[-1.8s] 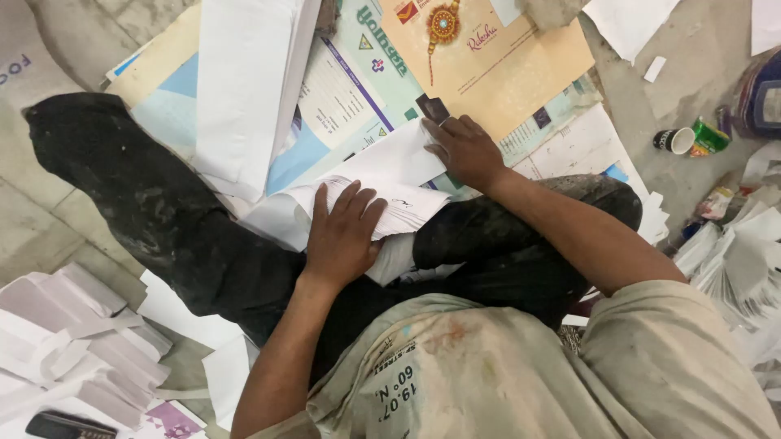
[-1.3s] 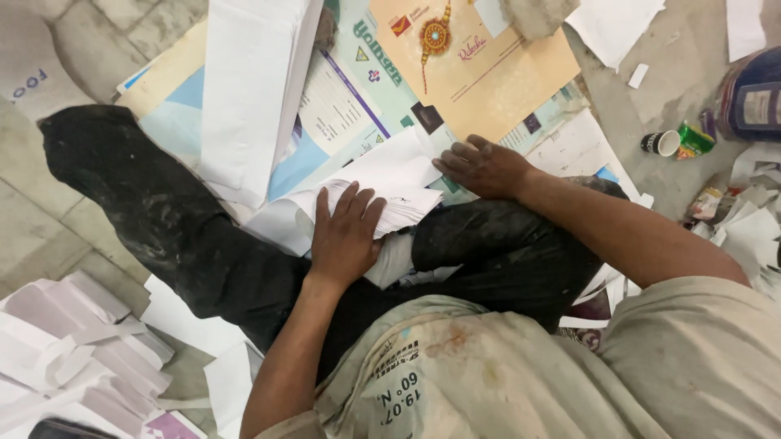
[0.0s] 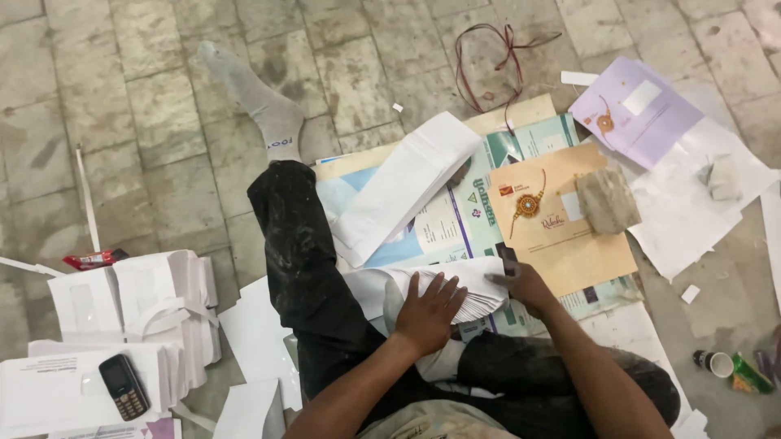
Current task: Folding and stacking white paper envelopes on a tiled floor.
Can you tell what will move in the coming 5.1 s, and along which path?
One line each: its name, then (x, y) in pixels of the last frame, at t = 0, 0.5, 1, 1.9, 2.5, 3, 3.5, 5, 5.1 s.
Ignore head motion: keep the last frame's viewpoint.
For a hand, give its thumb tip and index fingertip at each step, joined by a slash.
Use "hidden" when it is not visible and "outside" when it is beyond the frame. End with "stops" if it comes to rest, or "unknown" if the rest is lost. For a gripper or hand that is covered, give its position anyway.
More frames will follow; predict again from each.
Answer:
stack of white envelopes: (427, 288) (428, 282) (436, 277) (444, 262) (445, 256) (447, 247) (448, 243) (438, 245) (445, 242)
left hand: (452, 326)/(462, 290) (454, 321)/(460, 280) (461, 312)/(465, 271) (472, 300)/(477, 259) (474, 291)/(475, 252) (477, 280)/(475, 245) (475, 280)/(476, 241) stops
right hand: (488, 276)/(489, 272) (494, 264)/(502, 257) (499, 268)/(498, 261) (506, 240)/(509, 235) (499, 241)/(505, 235) (502, 222)/(490, 228) (505, 224)/(506, 219) (489, 237)/(475, 212) (496, 229)/(500, 220)

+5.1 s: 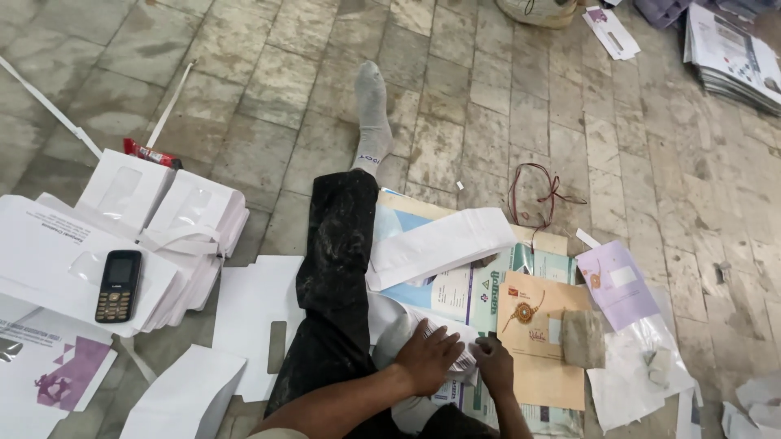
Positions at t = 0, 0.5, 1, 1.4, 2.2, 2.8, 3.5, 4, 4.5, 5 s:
stack of white envelopes: (430, 332) (429, 333) (423, 329) (423, 334) (421, 333) (418, 328) (418, 338) (416, 345) (421, 339) (420, 337)
left hand: (446, 374)/(460, 342) (447, 374)/(459, 342) (445, 374)/(455, 339) (444, 374)/(454, 338) (444, 371)/(451, 336) (436, 365)/(445, 332) (436, 380)/(444, 344) (430, 380)/(442, 342) (431, 376)/(442, 339) (425, 371)/(438, 345)
right hand: (473, 346)/(478, 341) (473, 338)/(469, 320) (470, 333)/(468, 331) (469, 338)/(460, 333) (460, 340)/(463, 343) (464, 331)/(455, 325) (454, 347)/(461, 350) (463, 346)/(454, 341) (463, 337)/(466, 334) (466, 336)/(481, 328)

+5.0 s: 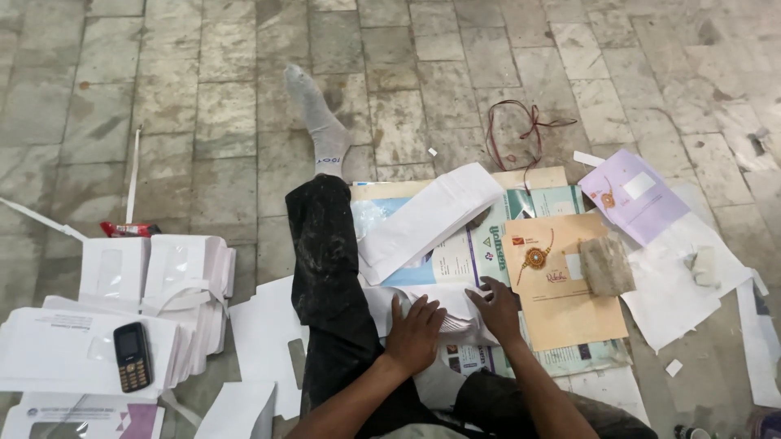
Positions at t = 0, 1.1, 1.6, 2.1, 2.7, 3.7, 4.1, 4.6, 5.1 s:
left hand: (437, 339)/(441, 311) (437, 337)/(440, 309) (435, 337)/(439, 307) (435, 337)/(436, 306) (436, 337)/(436, 305) (429, 333)/(430, 304) (428, 331)/(427, 301) (425, 327)/(425, 302) (419, 301)/(424, 290)
right hand: (470, 292)/(484, 280) (478, 278)/(462, 285) (461, 290)/(465, 286) (467, 280)/(452, 290) (455, 301)/(453, 306) (450, 297)/(450, 296) (451, 304)/(445, 305) (458, 294)/(460, 291) (451, 299)/(451, 292)

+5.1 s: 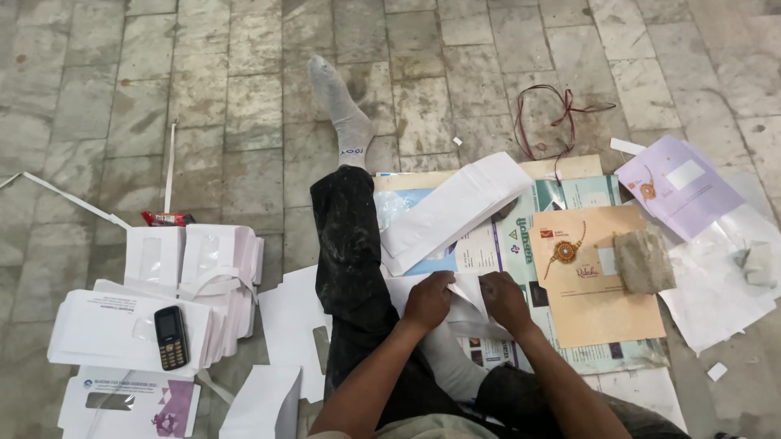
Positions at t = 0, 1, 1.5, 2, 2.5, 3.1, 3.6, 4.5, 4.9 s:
stack of white envelopes: (447, 302) (441, 299) (440, 302) (440, 304) (443, 305) (452, 316) (452, 317) (473, 307) (473, 307)
stack of white envelopes: (455, 211) (455, 211) (455, 211) (455, 211) (455, 211) (455, 211) (455, 211) (497, 263) (513, 321)
left hand: (446, 290)/(451, 279) (447, 290)/(446, 274) (447, 291)/(444, 277) (445, 296)/(443, 280) (446, 291)/(443, 268) (471, 285)/(462, 280) (488, 306)/(482, 277) (478, 265)/(487, 255) (476, 311)/(475, 283)
right hand: (480, 288)/(480, 281) (481, 320)/(475, 299) (481, 307)/(477, 299) (471, 294)/(465, 279) (474, 323)/(470, 312) (479, 303)/(479, 282) (517, 314)/(531, 304) (487, 303)/(495, 290) (509, 306)/(520, 293)

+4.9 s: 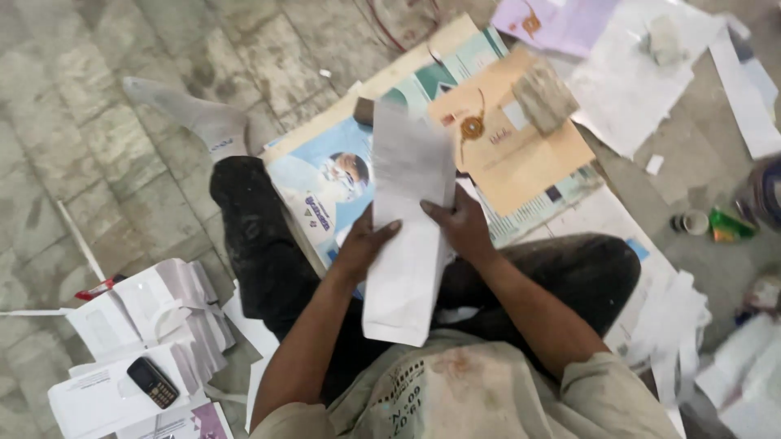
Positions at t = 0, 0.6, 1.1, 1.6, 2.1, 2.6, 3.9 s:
stack of white envelopes: (408, 222) (407, 211) (379, 207) (385, 217) (371, 233) (360, 234) (364, 233)
left hand: (399, 227)/(394, 200) (376, 230)/(370, 221) (368, 228)/(361, 212) (370, 235)/(367, 220) (415, 269)/(410, 218) (425, 265)/(415, 221) (427, 259)/(411, 219)
right hand: (427, 204)/(433, 186) (407, 252)/(420, 269) (391, 263)/(385, 256) (412, 271)/(395, 258) (439, 198)/(436, 205) (435, 184)/(433, 194) (444, 190)/(447, 188)

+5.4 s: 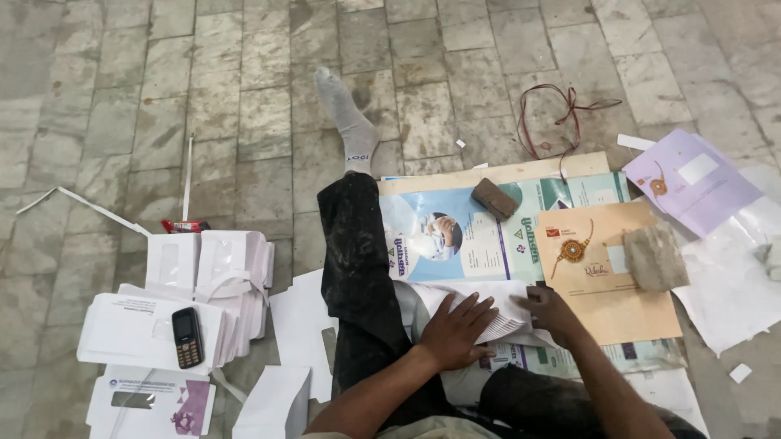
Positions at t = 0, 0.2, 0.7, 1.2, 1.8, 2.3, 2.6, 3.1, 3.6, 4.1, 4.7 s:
right hand: (520, 292)/(516, 303) (527, 288)/(518, 296) (517, 290)/(517, 289) (520, 290)/(510, 293) (514, 288)/(511, 290) (518, 290)/(515, 286) (512, 297)/(511, 296) (513, 288)/(512, 284) stops

